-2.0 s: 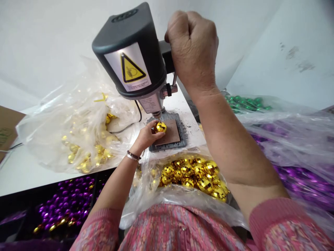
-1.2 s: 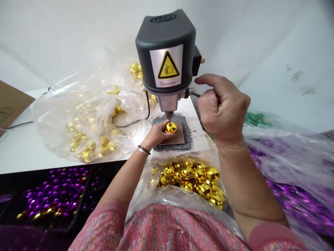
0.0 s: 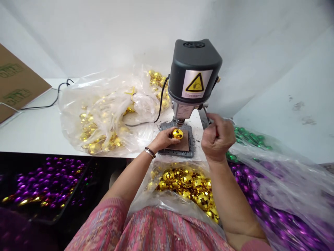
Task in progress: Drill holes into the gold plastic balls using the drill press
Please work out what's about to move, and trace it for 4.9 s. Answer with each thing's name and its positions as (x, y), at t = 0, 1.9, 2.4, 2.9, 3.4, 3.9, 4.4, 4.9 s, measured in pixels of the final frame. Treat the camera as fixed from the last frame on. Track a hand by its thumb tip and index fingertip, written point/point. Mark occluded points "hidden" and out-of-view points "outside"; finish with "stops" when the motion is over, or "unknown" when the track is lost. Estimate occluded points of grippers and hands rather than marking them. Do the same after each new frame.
drill press lever with red knob: (209, 119) (214, 109) (212, 110) (213, 111) (212, 112) (213, 111) (216, 99) (216, 97)
gold faceted plastic ball: hidden (140, 144) (140, 144) (140, 144) (142, 144) (144, 137) (167, 135) (174, 132)
left hand: (180, 141)/(179, 130) (67, 95)/(70, 94) unknown
right hand: (211, 127)/(204, 116) (228, 101)/(212, 97) (227, 106)/(211, 100) (225, 107)/(210, 103) (225, 109)/(211, 103) (223, 110)/(209, 106) (233, 73)/(214, 88) (234, 67)/(215, 85)

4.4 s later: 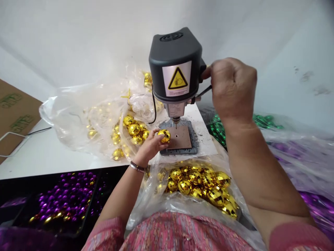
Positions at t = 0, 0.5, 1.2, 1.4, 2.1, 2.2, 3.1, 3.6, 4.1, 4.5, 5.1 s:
drill press lever with red knob: (206, 91) (206, 89) (204, 98) (205, 103) (204, 112) (201, 111) (206, 99) stops
gold faceted plastic ball: (164, 137) (173, 131) (177, 132) (177, 133) (177, 133) (177, 132) hidden hidden hidden hidden hidden
gold faceted plastic ball: (134, 130) (134, 130) (134, 130) (134, 130) (134, 130) (134, 130) (134, 129) (159, 131) (166, 131) (170, 132) (177, 132)
left hand: (165, 133)/(161, 130) (176, 131)/(170, 126) (181, 138)/(175, 126) (181, 139)/(175, 127) (180, 139)/(175, 127) (180, 139)/(176, 128) (138, 129)/(131, 123) (157, 129)/(160, 125) unknown
right hand: (217, 59)/(201, 79) (218, 51)/(202, 75) (213, 82)/(201, 95) (210, 105)/(196, 102) (208, 117)/(198, 108) (204, 121)/(195, 115) (219, 82)/(199, 87) (220, 82)/(200, 89) (220, 78)/(202, 91) (218, 77)/(203, 89) (217, 84)/(200, 93)

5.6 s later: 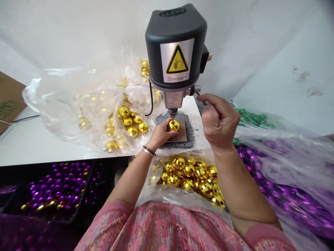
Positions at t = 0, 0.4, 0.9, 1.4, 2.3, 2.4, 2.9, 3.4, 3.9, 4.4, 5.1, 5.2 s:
drill press lever with red knob: (204, 102) (198, 106) (207, 85) (205, 88) (208, 86) (208, 86) (208, 86) (204, 97) (201, 101) (206, 87) stops
gold faceted plastic ball: (174, 126) (173, 126) (174, 158) hidden hidden hidden hidden hidden hidden hidden hidden hidden
gold faceted plastic ball: (144, 128) (144, 128) (144, 128) (147, 128) (164, 124) (167, 126) (173, 125) (174, 126) (174, 126) (169, 129) hidden hidden
gold faceted plastic ball: (133, 131) (133, 131) (133, 131) (133, 131) (133, 131) (133, 131) (133, 131) (133, 131) (133, 131) (133, 131) (138, 130) (144, 131)
left hand: (176, 132)/(173, 119) (177, 133)/(174, 120) (169, 148)/(170, 137) (147, 132)/(147, 123) (170, 129)/(167, 119) (171, 129)/(168, 120) (174, 131)/(171, 119) (176, 133)/(173, 119) (176, 133)/(174, 120) (174, 136)/(171, 129) (140, 129)/(138, 128) (147, 131)/(144, 126)
right hand: (207, 105)/(195, 99) (202, 114)/(192, 109) (224, 62)/(200, 69) (223, 69)/(200, 75) (224, 63)/(206, 83) (223, 62)/(211, 84) (226, 61)/(208, 85) (209, 98)/(196, 96) (206, 110)/(195, 105) (225, 65)/(202, 71) (223, 72)/(200, 78) (224, 71)/(200, 80)

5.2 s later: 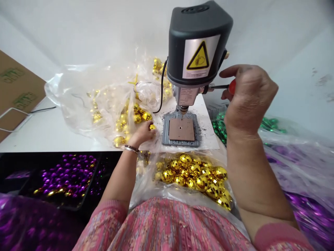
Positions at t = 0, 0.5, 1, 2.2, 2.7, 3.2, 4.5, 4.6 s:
drill press lever with red knob: (221, 86) (221, 87) (223, 87) (215, 99) (218, 97) (220, 88) (223, 88) (223, 87)
gold faceted plastic ball: (151, 128) (170, 123) hidden (181, 125) (182, 125) hidden hidden hidden
gold faceted plastic ball: (147, 116) (147, 116) (147, 116) (147, 116) (147, 116) (149, 118) (177, 124) (178, 124)
left hand: (154, 129)/(152, 123) (169, 122)/(169, 115) unknown
right hand: (244, 69)/(217, 78) (243, 69)/(217, 81) (243, 67)/(218, 82) (220, 107)/(208, 104) (230, 96)/(213, 94) (240, 73)/(219, 84) (241, 72)/(218, 84) (240, 70)/(221, 86)

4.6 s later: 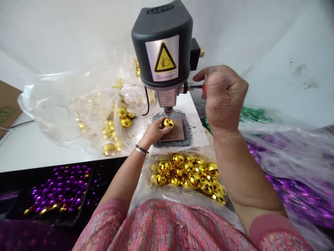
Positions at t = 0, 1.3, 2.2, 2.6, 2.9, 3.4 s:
drill press lever with red knob: (197, 86) (194, 102) (197, 84) (195, 86) stops
clear plastic bag of gold balls: (82, 114) (82, 114) (82, 114) (82, 114) (89, 116) (89, 112)
gold faceted plastic ball: (168, 124) (171, 125) (166, 149) hidden hidden hidden
left hand: (170, 128)/(167, 119) (174, 131)/(171, 120) (167, 158)/(169, 140) (141, 142)/(138, 133) (106, 145)/(89, 147) (99, 135)/(97, 138)
right hand: (209, 69)/(195, 86) (197, 112)/(189, 113) (216, 47)/(197, 75) (215, 56)/(198, 84) (216, 59)/(196, 83) (214, 63)/(196, 86)

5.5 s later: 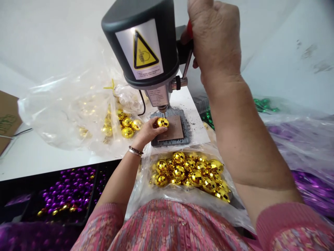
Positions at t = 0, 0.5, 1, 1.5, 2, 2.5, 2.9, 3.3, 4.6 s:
drill press lever with red knob: hidden (188, 61) (189, 76) (185, 94) (185, 95) (186, 97) (187, 85) stops
gold faceted plastic ball: hidden (165, 124) (168, 123) (169, 123) (170, 123) (170, 123) (174, 148) hidden hidden

